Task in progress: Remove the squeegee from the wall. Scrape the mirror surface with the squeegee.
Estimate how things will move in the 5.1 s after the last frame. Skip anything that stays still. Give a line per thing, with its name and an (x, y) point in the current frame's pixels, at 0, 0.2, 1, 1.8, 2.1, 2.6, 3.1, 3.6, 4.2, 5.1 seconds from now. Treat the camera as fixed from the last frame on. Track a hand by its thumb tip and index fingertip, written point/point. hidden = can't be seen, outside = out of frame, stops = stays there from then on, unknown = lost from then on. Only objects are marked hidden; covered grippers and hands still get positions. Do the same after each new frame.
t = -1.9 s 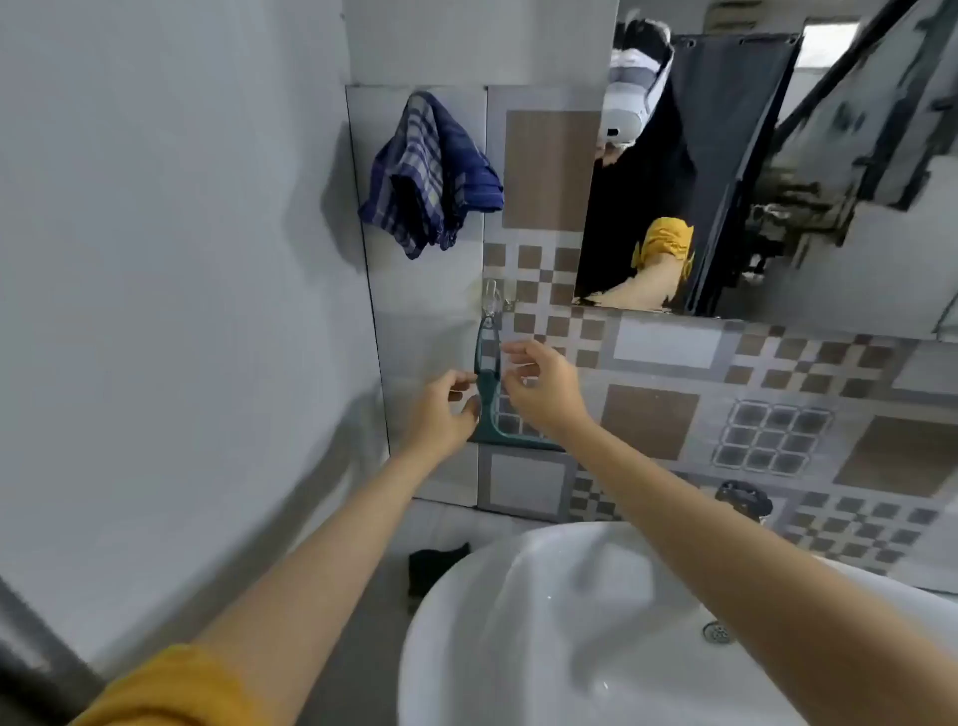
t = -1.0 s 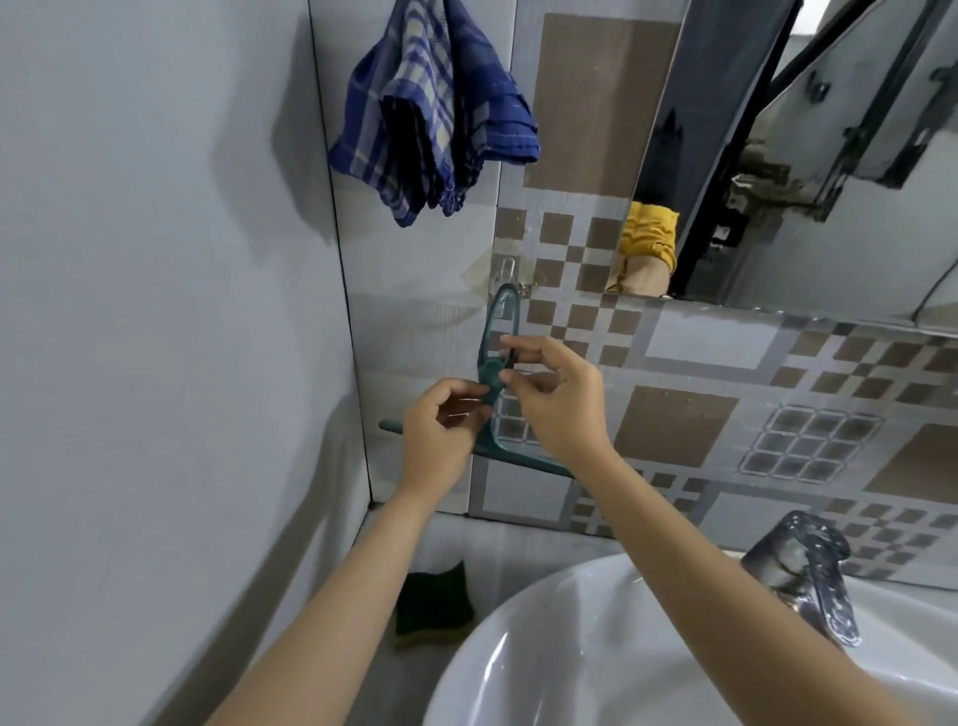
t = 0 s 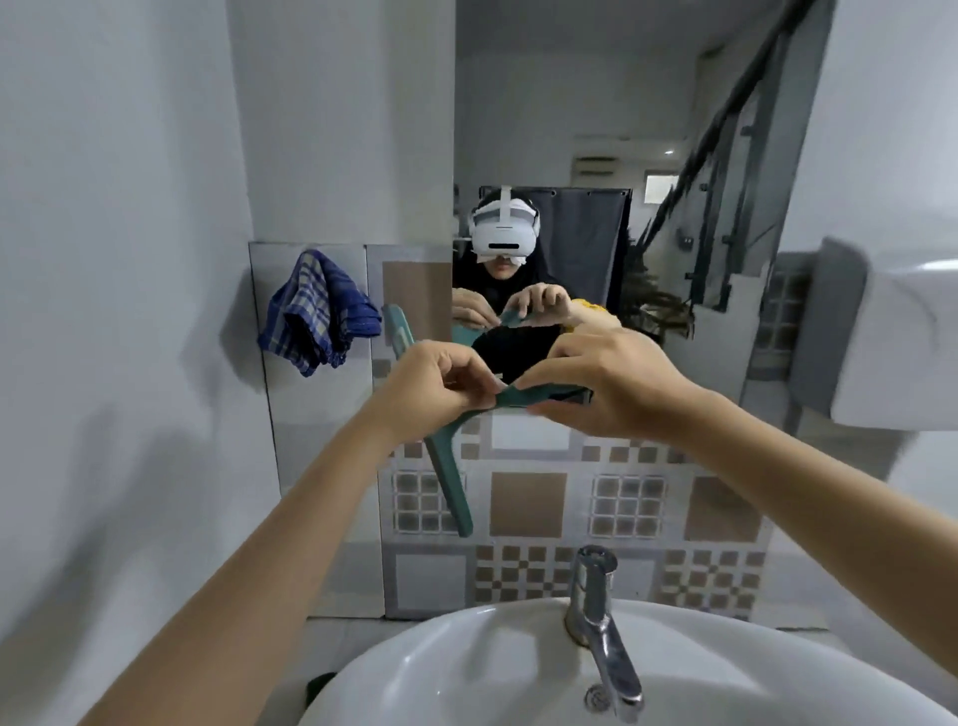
teal squeegee: (482, 400) (549, 308) outside outside outside outside outside outside (751, 4) (546, 76)
left hand: (494, 402)/(503, 388) (535, 305)/(534, 265) (480, 244)/(469, 135) (474, 242)/(465, 140) (489, 233)/(467, 134) (472, 248)/(466, 143) (476, 243)/(467, 137) (465, 240)/(465, 145) (476, 241)/(462, 141) (472, 277)/(460, 180)
right hand: (533, 403)/(520, 388) (606, 314)/(598, 294) outside outside outside outside outside outside (744, 49)/(758, 48) (547, 135)/(559, 127)

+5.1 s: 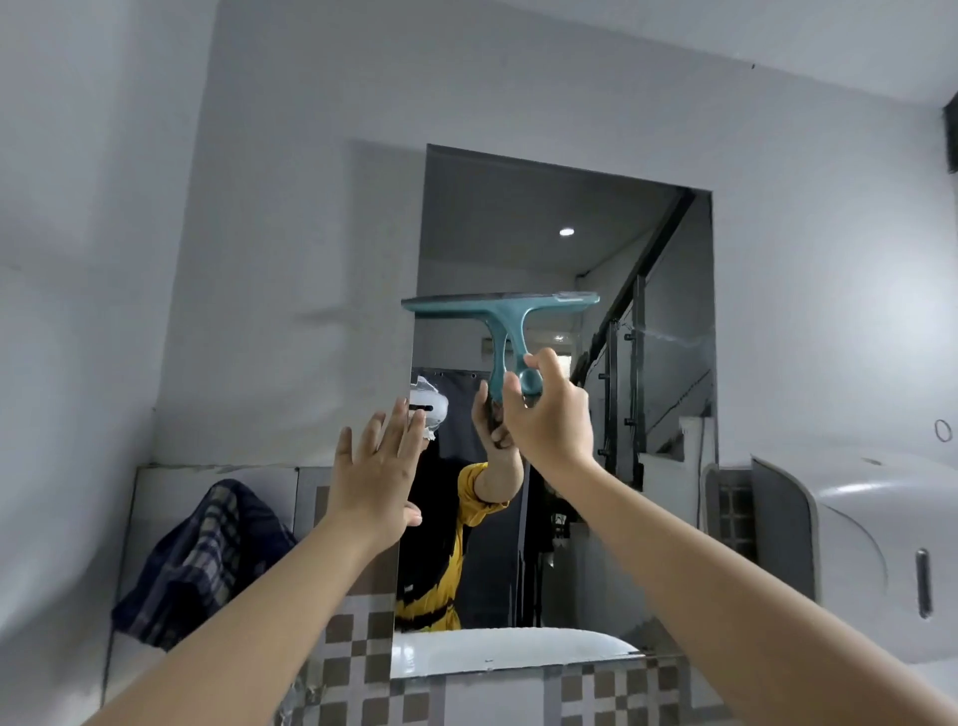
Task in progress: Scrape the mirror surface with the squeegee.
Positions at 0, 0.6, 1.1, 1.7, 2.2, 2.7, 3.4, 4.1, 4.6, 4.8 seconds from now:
teal squeegee: (512, 325) (579, 343) (628, 351) (693, 392) (627, 412) (519, 400) (471, 433) (557, 434) (649, 453) (681, 464)
left hand: (425, 503)/(418, 402) (423, 507)/(413, 406) (399, 494)/(393, 395) (418, 502)/(414, 405) (419, 574)/(408, 455) (419, 566)/(407, 455) (410, 554)/(400, 461) (409, 562)/(401, 472) (388, 573)/(402, 474) (390, 568)/(401, 472)
right hand: (511, 371)/(521, 363) (616, 381)/(615, 357) (664, 395)/(664, 376) (710, 437)/(715, 430) (605, 420)/(622, 430) (480, 423)/(501, 432) (473, 492)/(491, 475) (591, 486)/(594, 458) (683, 511)/(684, 482) (718, 522)/(718, 495)

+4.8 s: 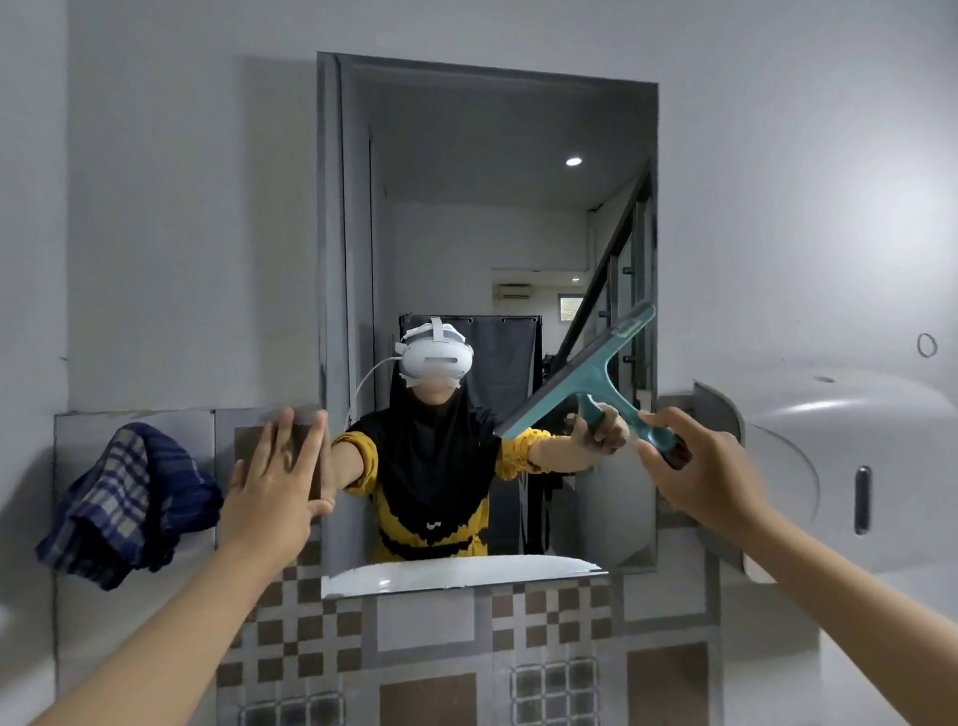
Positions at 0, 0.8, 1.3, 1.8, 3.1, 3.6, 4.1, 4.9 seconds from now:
teal squeegee: (605, 391) (498, 401) (392, 401) (403, 428) (585, 499) (525, 522) (399, 498) (469, 523)
left hand: (318, 502)/(315, 410) (334, 510)/(313, 417) (333, 512)/(316, 422) (332, 591)/(322, 487) (331, 583)/(318, 483) (331, 585)/(317, 485) (314, 615)/(314, 516) (320, 595)/(311, 517)
right hand: (639, 447)/(642, 420) (474, 406)/(490, 419) (361, 436)/(382, 440) (384, 496)/(406, 481) (591, 570)/(602, 561) (508, 545)/(521, 554) (366, 542)/(384, 545) (484, 611)/(495, 578)

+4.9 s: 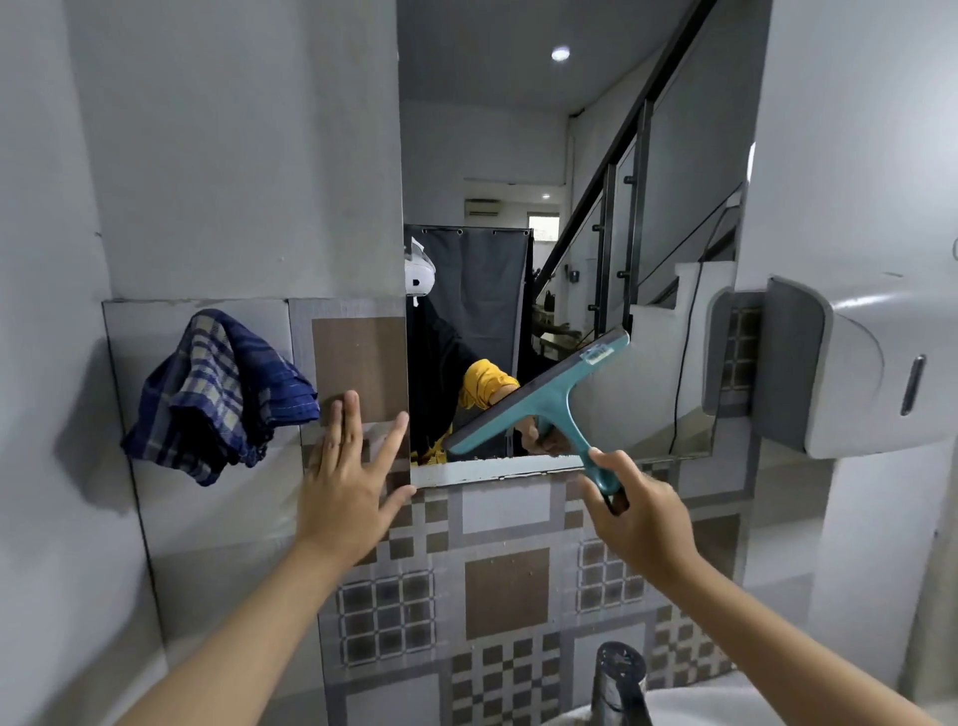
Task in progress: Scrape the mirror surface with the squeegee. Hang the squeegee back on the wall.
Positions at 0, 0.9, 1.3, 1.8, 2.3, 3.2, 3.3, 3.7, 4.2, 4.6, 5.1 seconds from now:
teal squeegee: (558, 415) (680, 429) (678, 437) (635, 450) (521, 481) (499, 544) (503, 558) (469, 659) (441, 682) (364, 675) (316, 667)
left hand: (411, 486)/(397, 413) (416, 482)/(399, 412) (410, 489)/(400, 413) (411, 488)/(399, 413) (384, 487)/(365, 404) (372, 516)/(327, 410) (396, 525)/(337, 432) (478, 701)/(497, 664) (426, 724)/(451, 708) (360, 706)/(367, 645) (312, 692)/(306, 635)
right hand: (580, 492)/(589, 463) (686, 484)/(698, 483) (674, 480)/(685, 485) (627, 485)/(630, 494) (490, 517)/(499, 522) (478, 606)/(496, 597) (487, 625)/(508, 607) outside/(523, 702) (513, 693)/(502, 617) (398, 585)/(424, 490) (323, 588)/(333, 517)

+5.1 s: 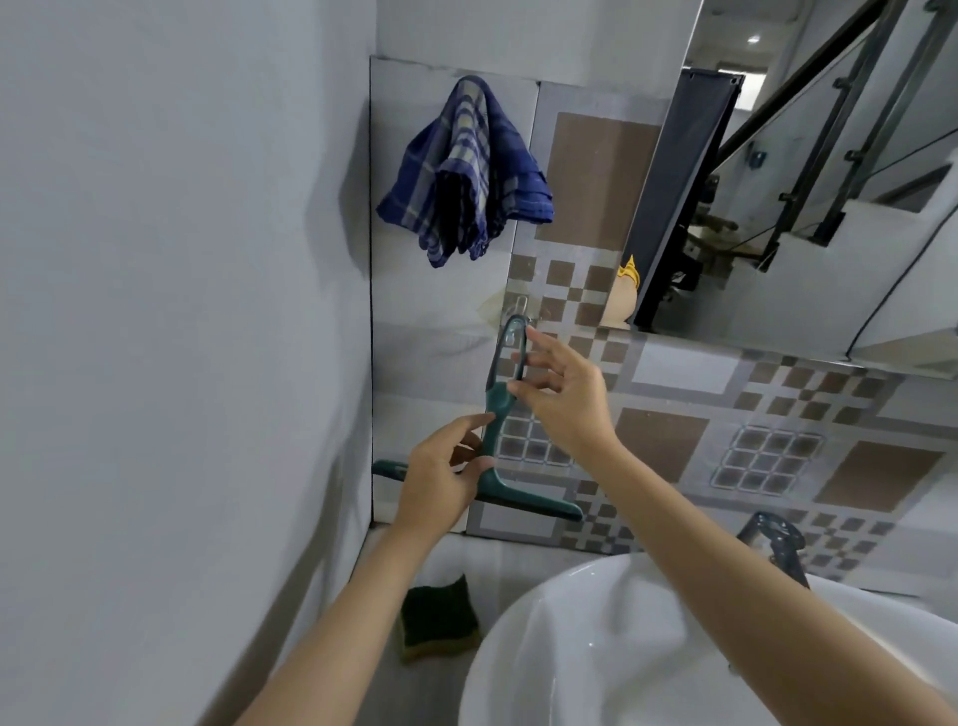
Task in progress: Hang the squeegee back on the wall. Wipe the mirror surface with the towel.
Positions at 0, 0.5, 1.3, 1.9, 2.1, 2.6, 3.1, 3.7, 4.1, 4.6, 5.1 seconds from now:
blue plaid towel: (465, 172) (465, 172) (474, 173) (485, 123) (507, 61) (724, 101) outside outside outside outside outside
left hand: (495, 458)/(495, 415) (489, 468)/(492, 429) (435, 131)/(442, 124) (461, 75)/(462, 29) outside outside outside outside outside outside outside
right hand: (513, 384)/(528, 328) (507, 398)/(521, 347) (527, 124)/(523, 113) (530, 58)/(520, 24) outside outside outside outside outside outside outside

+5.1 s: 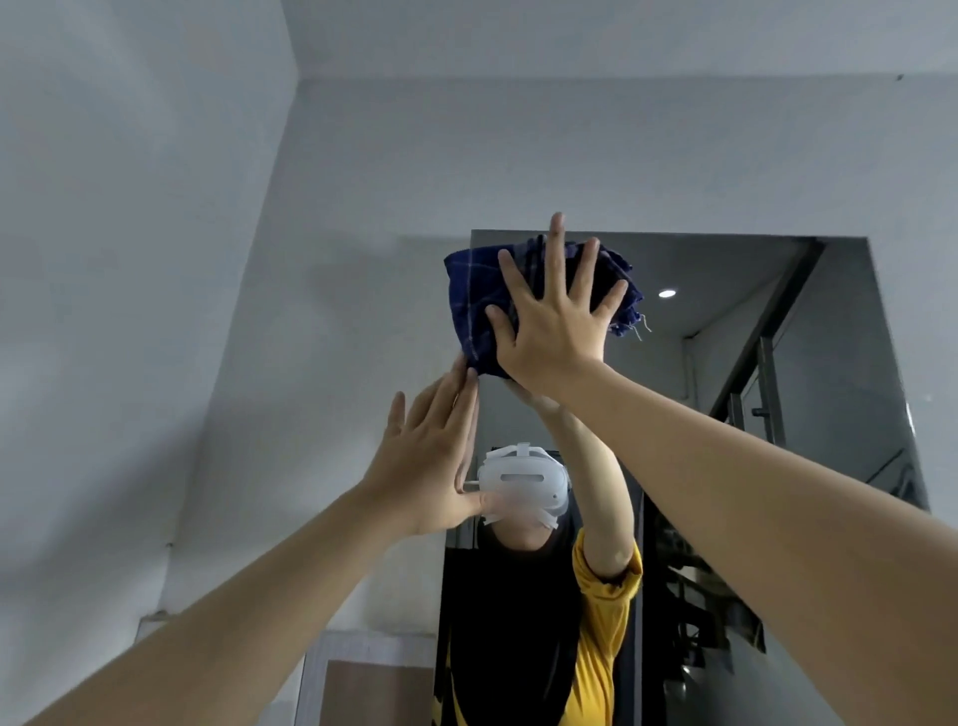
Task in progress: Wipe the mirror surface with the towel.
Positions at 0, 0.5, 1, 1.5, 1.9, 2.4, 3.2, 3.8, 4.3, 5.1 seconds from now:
blue plaid towel: (536, 304) (583, 258) (828, 307) (615, 349) (486, 374) (743, 412) (719, 505) (530, 528) (868, 615) (509, 652)
left hand: (515, 504)/(473, 364) (513, 511)/(466, 371) (524, 509)/(471, 372) (516, 586)/(465, 444) (486, 637)/(451, 484) (481, 630)/(449, 490) outside/(455, 605) outside/(439, 669) outside/(437, 666) outside
right hand: (493, 301)/(506, 246) (546, 244)/(550, 205) (797, 290)/(820, 250) (558, 342)/(589, 293) (434, 384)/(441, 329) (683, 419)/(702, 357) (649, 506)/(687, 440) (495, 566)/(482, 491) (799, 620)/(825, 544) (452, 683)/(457, 598)

